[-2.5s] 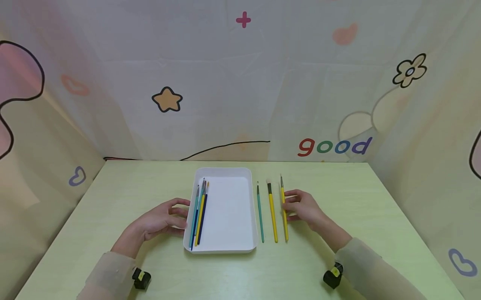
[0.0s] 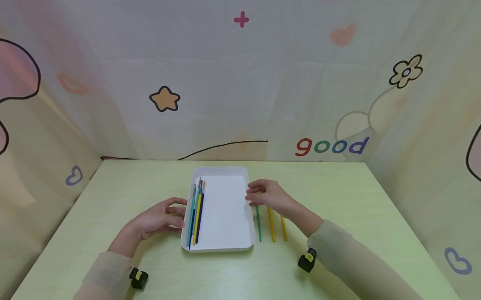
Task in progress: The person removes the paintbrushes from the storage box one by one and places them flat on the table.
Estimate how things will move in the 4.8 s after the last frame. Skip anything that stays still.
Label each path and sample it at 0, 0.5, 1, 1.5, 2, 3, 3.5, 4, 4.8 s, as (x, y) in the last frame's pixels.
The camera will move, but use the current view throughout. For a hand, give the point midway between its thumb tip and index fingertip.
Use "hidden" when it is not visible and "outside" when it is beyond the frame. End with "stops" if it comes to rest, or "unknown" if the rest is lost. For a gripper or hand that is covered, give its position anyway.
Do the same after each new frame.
yellow paintbrush with brown bristles: (198, 213) (198, 213) (198, 213) (198, 213) (198, 213) (194, 216) (197, 216) (207, 213) (222, 206)
right hand: (249, 190) (231, 198) (216, 201) (208, 201) (207, 200) (198, 205) (201, 205) (211, 200) (225, 195)

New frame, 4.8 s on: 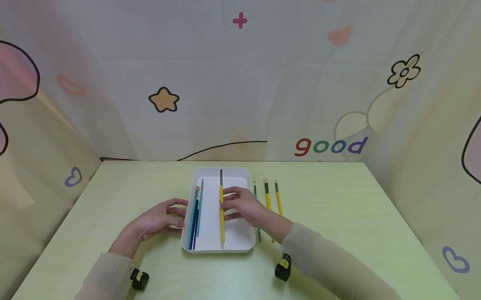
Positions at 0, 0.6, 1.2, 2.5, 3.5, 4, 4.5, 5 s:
yellow paintbrush with brown bristles: (222, 207) (238, 205) (252, 203) (290, 206) (292, 210) stops
right hand: (225, 195) (240, 194) (252, 192) (287, 195) (289, 200) stops

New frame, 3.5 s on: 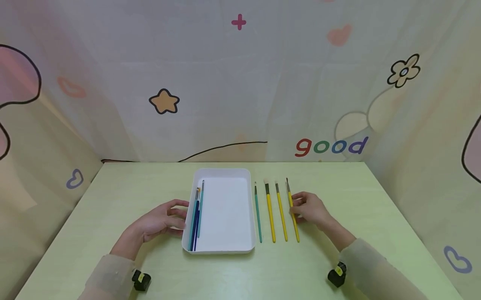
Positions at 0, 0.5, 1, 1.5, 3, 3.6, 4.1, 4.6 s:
right hand: (289, 201) (289, 201) (289, 200) (291, 201) (278, 187) (252, 188) (232, 199) (216, 208)

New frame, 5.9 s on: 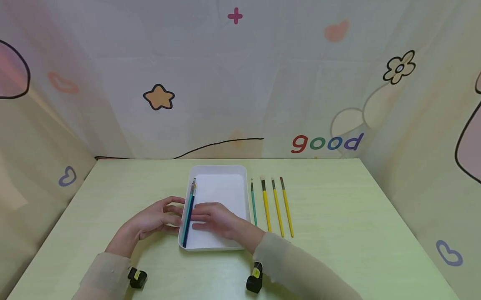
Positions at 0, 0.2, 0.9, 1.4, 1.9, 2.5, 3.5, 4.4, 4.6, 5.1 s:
dark navy paintbrush: (189, 215) (189, 215) (191, 215) (196, 215) (209, 209) (228, 203) (265, 198) (292, 199) (296, 201) (297, 204)
right hand: (199, 206) (195, 208) (196, 210) (200, 208) (212, 201) (230, 196) (265, 191) (289, 193) (292, 195) (294, 198)

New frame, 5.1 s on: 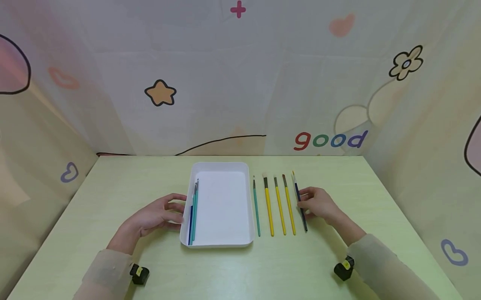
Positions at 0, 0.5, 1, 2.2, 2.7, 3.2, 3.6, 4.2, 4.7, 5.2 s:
right hand: (296, 196) (296, 197) (296, 198) (278, 187) (252, 191) (231, 197) (220, 201) (215, 190) (213, 190) (209, 191)

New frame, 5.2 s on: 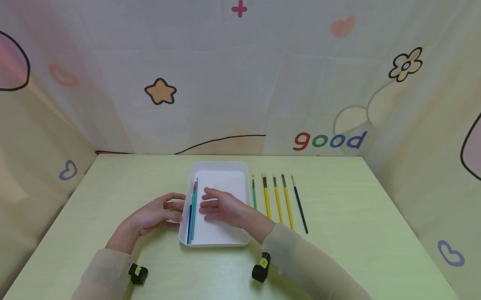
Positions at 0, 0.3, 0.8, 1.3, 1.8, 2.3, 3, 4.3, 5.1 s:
light teal paintbrush: (195, 209) (195, 209) (195, 209) (191, 211) (192, 211) (192, 212) (196, 209) (234, 201) (269, 198)
right hand: (209, 191) (207, 191) (206, 191) (200, 199) (197, 204) (196, 207) (200, 205) (236, 194) (269, 192)

